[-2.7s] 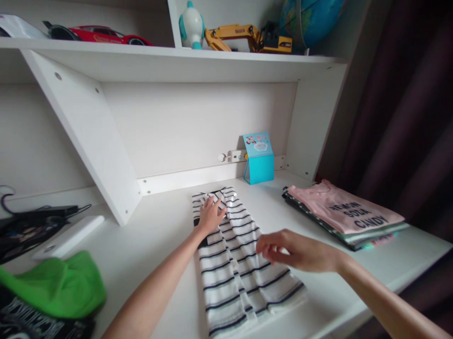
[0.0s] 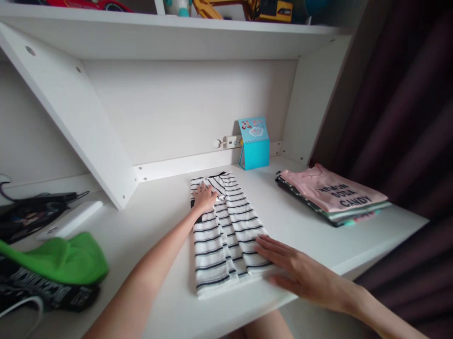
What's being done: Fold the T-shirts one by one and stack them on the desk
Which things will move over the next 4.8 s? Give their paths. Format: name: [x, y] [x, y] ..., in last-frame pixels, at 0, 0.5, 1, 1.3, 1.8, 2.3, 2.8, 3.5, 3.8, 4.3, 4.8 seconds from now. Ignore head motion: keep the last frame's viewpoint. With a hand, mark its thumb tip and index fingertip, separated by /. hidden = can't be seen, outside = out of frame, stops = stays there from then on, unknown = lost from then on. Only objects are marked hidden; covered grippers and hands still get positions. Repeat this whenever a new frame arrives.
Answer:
black-and-white striped T-shirt: [225, 231] [227, 229] [228, 231] [229, 233] [226, 239] [229, 231] [231, 238] [227, 211] [228, 212] [224, 212] [221, 214]
left hand: [216, 193]/[213, 188] [216, 192]/[214, 190] [217, 191]/[216, 189] [227, 207]/[236, 196] [238, 231]/[242, 212] outside/[229, 271] [203, 263]/[214, 270] [199, 195]/[195, 198] [197, 194]/[197, 192] [192, 195]/[194, 197] [191, 194]/[193, 196]
right hand: [271, 281]/[254, 249] [286, 261]/[276, 252] [291, 262]/[271, 240] [290, 264]/[272, 250] [274, 272]/[259, 252] [286, 296]/[266, 266] [279, 232]/[273, 231] [239, 183]/[240, 182] [245, 192]/[245, 189] [243, 194]/[244, 193] [228, 206]/[223, 195]

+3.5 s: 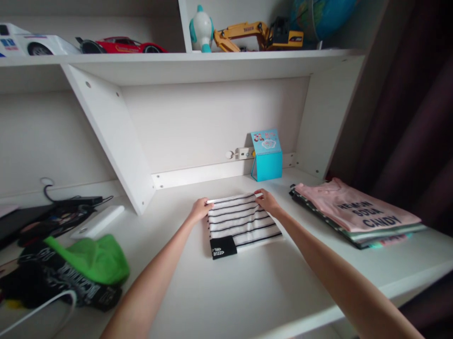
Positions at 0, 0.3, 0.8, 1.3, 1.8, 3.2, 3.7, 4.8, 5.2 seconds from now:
black-and-white striped T-shirt: [241, 223] [241, 224] [238, 224] [234, 226] [239, 224] [254, 250] [261, 265] [265, 253] [268, 252]
left hand: [213, 205]/[210, 208] [211, 204]/[211, 202] [206, 204]/[208, 207] [206, 204]/[207, 206] [213, 209]/[209, 211] [227, 223]/[233, 218] [248, 218]/[249, 221] [234, 210]/[232, 214] [228, 222]/[225, 226]
right hand: [253, 195]/[253, 194] [259, 205]/[258, 202] [257, 206]/[257, 205] [242, 218]/[237, 207] [250, 201]/[252, 198] [259, 262]/[261, 259] [258, 259]/[253, 241] [266, 234]/[264, 216] [289, 228]/[287, 221]

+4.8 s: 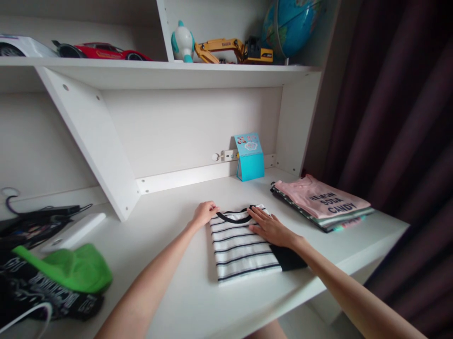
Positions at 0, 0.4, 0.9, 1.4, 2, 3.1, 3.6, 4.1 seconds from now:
black-and-white striped T-shirt: [248, 245] [251, 243] [259, 246] [274, 253] [281, 233] [311, 203] [321, 193] [321, 193]
left hand: [220, 208]/[218, 212] [214, 220]/[212, 224] [225, 254]/[222, 241] [228, 267]/[228, 258] [244, 234]/[238, 220] [275, 217]/[271, 206] unknown
right hand: [249, 228]/[247, 212] [269, 221]/[269, 215] [274, 232]/[268, 218] [286, 238]/[279, 235] [297, 232]/[282, 223] unknown

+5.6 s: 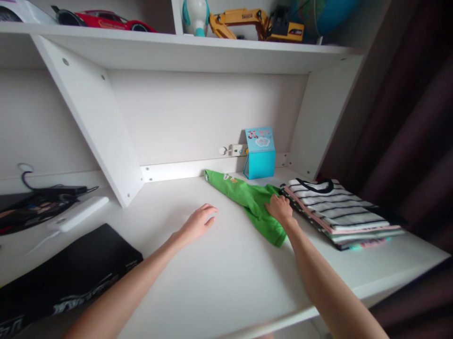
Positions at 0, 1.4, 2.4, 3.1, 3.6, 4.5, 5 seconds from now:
green printed T-shirt: [253, 202] [234, 235] [230, 218] [231, 233] [226, 239] [231, 240] [245, 237]
left hand: [213, 219]/[219, 215] [185, 253]/[181, 256] [157, 263]/[173, 254] [200, 203]/[196, 198] [201, 200]/[199, 192] [156, 195]/[154, 196] [196, 165]/[195, 165]
right hand: [265, 202]/[268, 198] [322, 228]/[305, 218] [314, 223]/[303, 215] [245, 238]/[243, 222] [247, 241]/[244, 224] [156, 320]/[155, 309] [243, 270]/[232, 273]

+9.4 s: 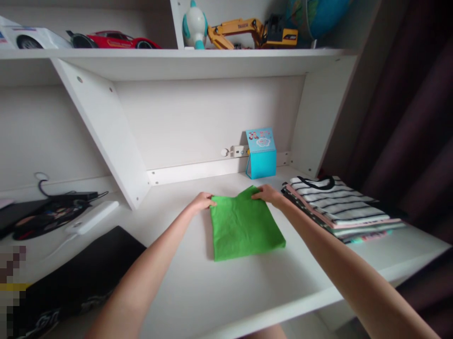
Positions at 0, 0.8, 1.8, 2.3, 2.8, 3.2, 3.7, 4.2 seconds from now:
green printed T-shirt: [244, 226] [251, 251] [311, 249] [329, 224] [339, 208] stops
black T-shirt with white lettering: [81, 278] [81, 278] [81, 278] [81, 278] [77, 286] [210, 249] [221, 270] [231, 284]
left hand: [216, 202]/[217, 197] [243, 268]/[250, 256] [265, 250]/[265, 225] [290, 219]/[288, 205] [145, 252]/[147, 256] [238, 280]/[244, 278] [233, 232]/[242, 219] [219, 230]/[228, 228]
right hand: [249, 190]/[251, 190] [267, 238]/[260, 232] [302, 219]/[300, 213] unknown

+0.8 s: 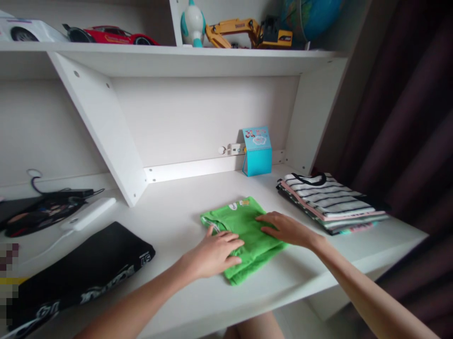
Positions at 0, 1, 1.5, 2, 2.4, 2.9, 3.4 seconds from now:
green printed T-shirt: [246, 235] [300, 228] [317, 209] [328, 197] stops
black T-shirt with white lettering: [81, 268] [81, 268] [81, 268] [78, 275] [209, 237] [219, 257] [228, 262]
left hand: [239, 256]/[246, 245] [259, 239]/[260, 216] [283, 211]/[282, 198] [144, 244]/[146, 248] [234, 266]/[240, 265] [229, 224]/[239, 212] [216, 221]/[225, 219]
right hand: [262, 229]/[255, 224] [294, 210]/[293, 204] unknown

